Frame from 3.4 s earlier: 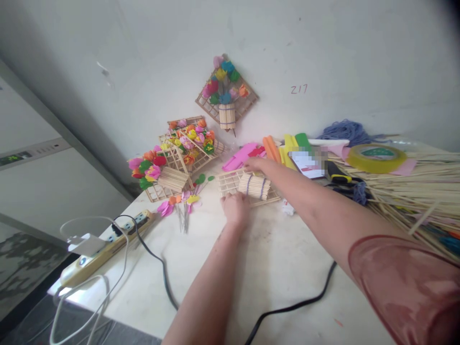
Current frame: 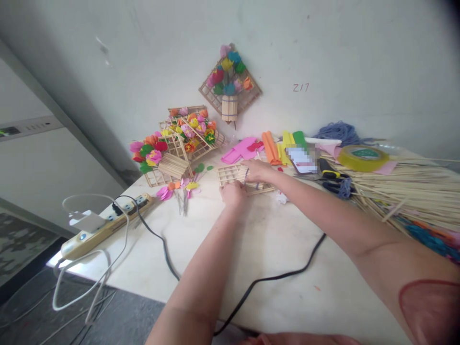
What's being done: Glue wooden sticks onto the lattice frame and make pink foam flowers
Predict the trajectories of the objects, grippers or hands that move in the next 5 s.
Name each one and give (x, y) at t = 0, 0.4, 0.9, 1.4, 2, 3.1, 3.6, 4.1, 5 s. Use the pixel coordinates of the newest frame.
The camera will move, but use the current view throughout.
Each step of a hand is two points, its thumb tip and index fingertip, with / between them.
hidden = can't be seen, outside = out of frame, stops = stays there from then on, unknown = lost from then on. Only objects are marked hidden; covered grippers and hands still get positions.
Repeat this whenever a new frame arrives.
wooden lattice frame with yarn-tied stick basket: (244, 179) (245, 180) (245, 180) (245, 180) (245, 180) (245, 179) (243, 181) (241, 181) (235, 167)
left hand: (242, 188)/(244, 189) (242, 188)/(243, 189) (242, 188)/(242, 189) (242, 188)/(243, 188) (243, 188)/(242, 189) (245, 188)/(241, 186) (229, 185)/(229, 183) (220, 188)/(213, 181) (221, 163)/(218, 165)
right hand: (245, 180)/(240, 164) (244, 180)/(240, 165) (244, 182)/(241, 164) (245, 182)/(242, 164) (247, 178)/(241, 164) (258, 171)/(248, 159) (263, 188)/(251, 166) (262, 190)/(250, 166) (260, 188)/(252, 155)

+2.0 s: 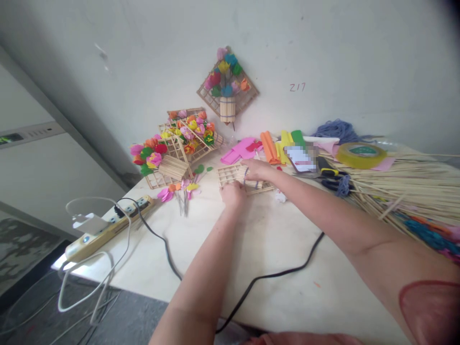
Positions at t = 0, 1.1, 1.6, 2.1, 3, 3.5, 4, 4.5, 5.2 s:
wooden lattice frame with yarn-tied stick basket: (244, 180) (245, 179) (242, 181) (241, 181) (234, 168) (228, 156) (235, 156) (242, 145) (240, 147)
left hand: (243, 188)/(242, 188) (244, 188)/(240, 186) (229, 185)/(229, 183) (220, 188)/(213, 181) (220, 164)/(218, 166) (225, 149)/(219, 151) (222, 126)/(218, 135) unknown
right hand: (246, 178)/(240, 164) (257, 171)/(247, 160) (262, 187)/(250, 166) (261, 189)/(249, 166) (259, 187)/(250, 155) (251, 180)/(250, 149) (251, 173)/(247, 156) (254, 160)/(243, 161) (256, 162)/(248, 160)

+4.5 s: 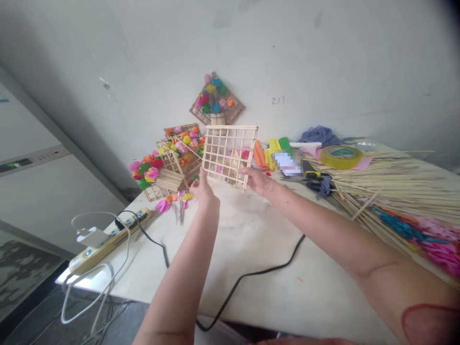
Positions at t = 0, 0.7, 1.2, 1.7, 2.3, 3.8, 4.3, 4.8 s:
wooden lattice frame with yarn-tied stick basket: (229, 156) (227, 158) (224, 163) (227, 166) stops
right hand: (239, 169)/(231, 170) (240, 170)/(234, 169) (265, 167)/(265, 160) (278, 168)/(291, 157) (278, 166)/(289, 155) (269, 158)/(274, 156) (243, 173)/(242, 172) (245, 178)/(241, 170)

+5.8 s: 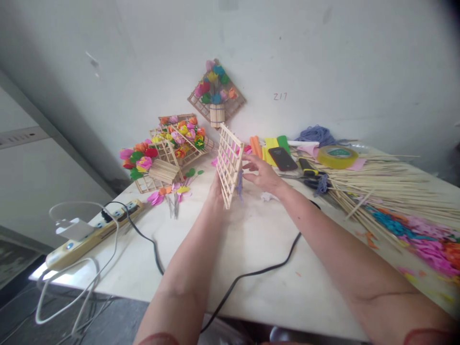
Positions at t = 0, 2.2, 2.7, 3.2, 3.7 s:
right hand: (243, 175)/(237, 158) (237, 170)/(236, 168) (246, 166)/(243, 168) (242, 168)/(242, 172) (240, 171)/(237, 173)

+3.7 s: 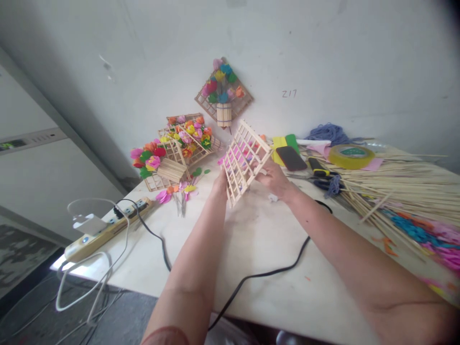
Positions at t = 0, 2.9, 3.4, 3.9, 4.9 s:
wooden lattice frame with yarn-tied stick basket: (245, 161) (245, 160) (244, 161) (243, 160) (251, 172)
left hand: (227, 164)/(237, 167) (214, 162)/(223, 171) (216, 161)/(224, 173) (212, 163)/(220, 173) unknown
right hand: (248, 171)/(245, 173) (257, 169)/(255, 169) (258, 170)/(257, 171) (258, 171)/(255, 170) (262, 160)/(257, 164)

